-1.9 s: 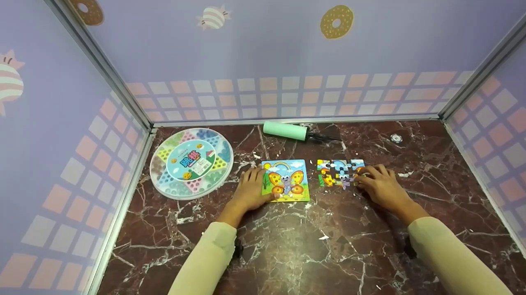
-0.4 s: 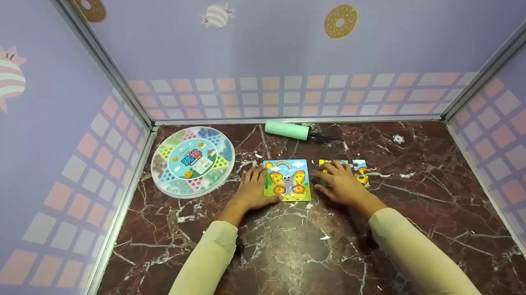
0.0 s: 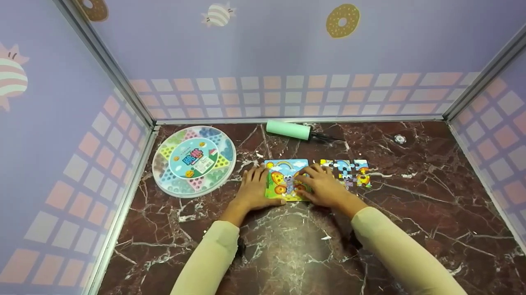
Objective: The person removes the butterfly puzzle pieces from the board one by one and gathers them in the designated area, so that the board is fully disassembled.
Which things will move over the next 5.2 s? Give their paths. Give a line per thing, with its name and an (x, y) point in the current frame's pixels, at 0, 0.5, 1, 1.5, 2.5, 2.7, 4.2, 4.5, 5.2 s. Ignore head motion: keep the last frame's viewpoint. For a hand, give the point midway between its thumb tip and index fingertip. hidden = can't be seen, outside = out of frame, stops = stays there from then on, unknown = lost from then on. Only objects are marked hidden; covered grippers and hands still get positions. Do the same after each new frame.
green corner puzzle piece: (271, 194) (271, 194) (271, 194) (270, 195) (270, 194) (271, 194) (289, 187) (304, 189) (321, 194)
right hand: (292, 183) (281, 186) (274, 187) (268, 189) (269, 186) (268, 188) (286, 188) (298, 189) (320, 194)

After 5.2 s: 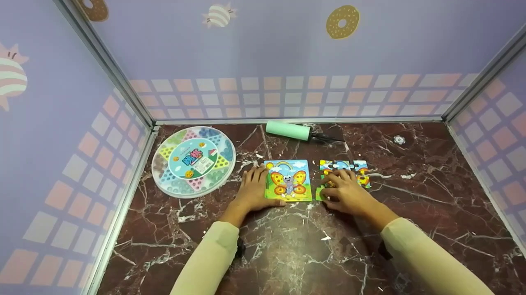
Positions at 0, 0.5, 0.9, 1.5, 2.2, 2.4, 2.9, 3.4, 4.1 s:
right hand: (320, 195) (325, 198) (325, 198) (325, 198) (320, 194) (310, 190) (298, 186) (287, 190) (278, 187)

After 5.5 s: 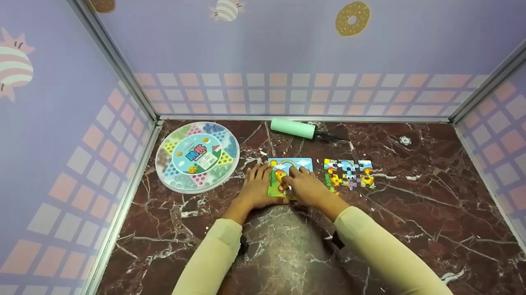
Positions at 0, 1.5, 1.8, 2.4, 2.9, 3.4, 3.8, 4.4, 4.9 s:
orange wing puzzle piece: (285, 190) (287, 187) (292, 184) (316, 185) (335, 190) (340, 195) stops
right hand: (282, 187) (289, 186) (294, 187) (317, 188) (335, 192) (345, 197) stops

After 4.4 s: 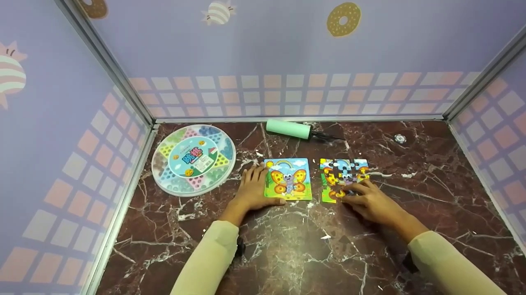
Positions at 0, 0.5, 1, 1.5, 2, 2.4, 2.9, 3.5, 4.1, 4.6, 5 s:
right hand: (341, 198) (341, 199) (341, 196) (331, 192) (310, 189) (302, 188) (296, 184) (292, 185) (292, 187) (292, 187) (295, 190)

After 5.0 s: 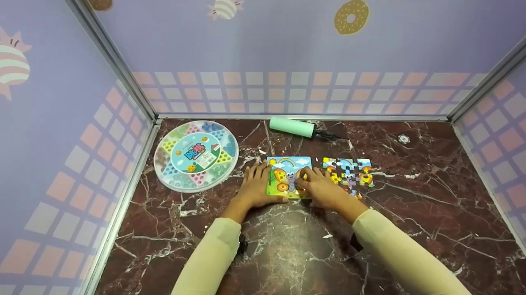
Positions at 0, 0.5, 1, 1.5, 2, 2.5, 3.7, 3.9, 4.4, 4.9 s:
purple butterfly body puzzle piece: (296, 192) (298, 190) (301, 189) (314, 187) (335, 189) (352, 195) stops
right hand: (297, 188) (295, 186) (298, 186) (312, 186) (333, 188) (355, 192) (364, 197) stops

